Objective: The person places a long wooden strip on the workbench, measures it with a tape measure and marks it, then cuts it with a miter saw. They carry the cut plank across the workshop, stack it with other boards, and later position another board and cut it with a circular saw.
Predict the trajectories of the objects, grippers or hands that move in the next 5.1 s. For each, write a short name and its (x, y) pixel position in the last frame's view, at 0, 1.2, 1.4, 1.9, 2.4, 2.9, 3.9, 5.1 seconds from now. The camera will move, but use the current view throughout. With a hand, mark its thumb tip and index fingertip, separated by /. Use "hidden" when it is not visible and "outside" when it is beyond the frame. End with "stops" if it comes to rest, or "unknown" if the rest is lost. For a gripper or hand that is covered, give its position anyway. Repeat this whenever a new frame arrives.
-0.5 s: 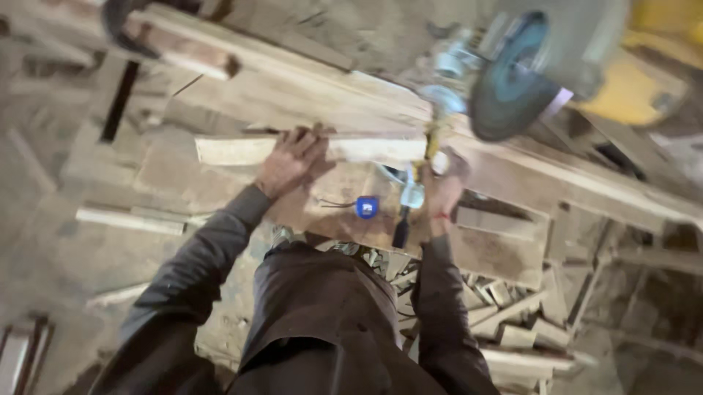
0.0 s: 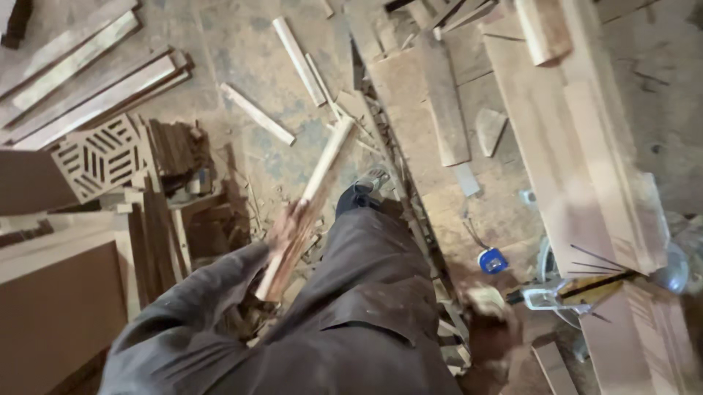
left hand: (308, 202)/(315, 196) (395, 243)/(391, 238) (400, 286)/(404, 284) (508, 367)/(516, 369) outside outside outside (464, 378)/(466, 367)
right hand: (498, 301)/(486, 285) (414, 338)/(408, 327) (383, 345)/(383, 340) (393, 376)/(391, 365) outside (630, 378)/(628, 371) outside outside

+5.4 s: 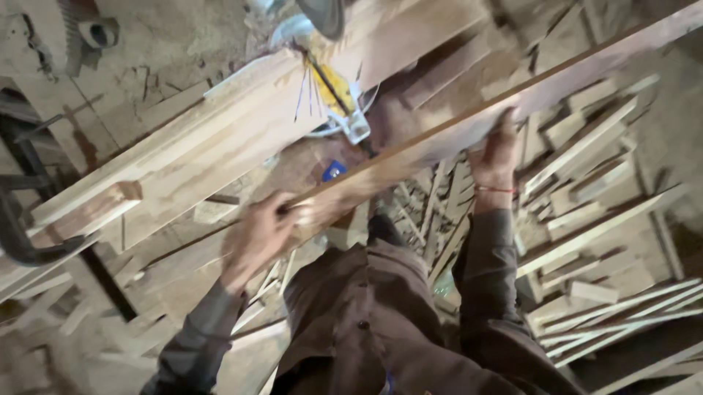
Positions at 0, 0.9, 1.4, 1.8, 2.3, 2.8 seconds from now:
long wooden strip: (511, 106) outside outside outside outside outside
left hand: (302, 215)/(299, 204) (273, 139)/(267, 120) (314, 87)/(308, 79) (325, 74)/(320, 64) (330, 63)/(324, 52) (334, 74)/(319, 56)
right hand: (514, 110)/(491, 95) (410, 42)/(405, 32) (413, 22)/outside (421, 8)/outside (398, 19)/(391, 2) (385, 28)/(382, 15)

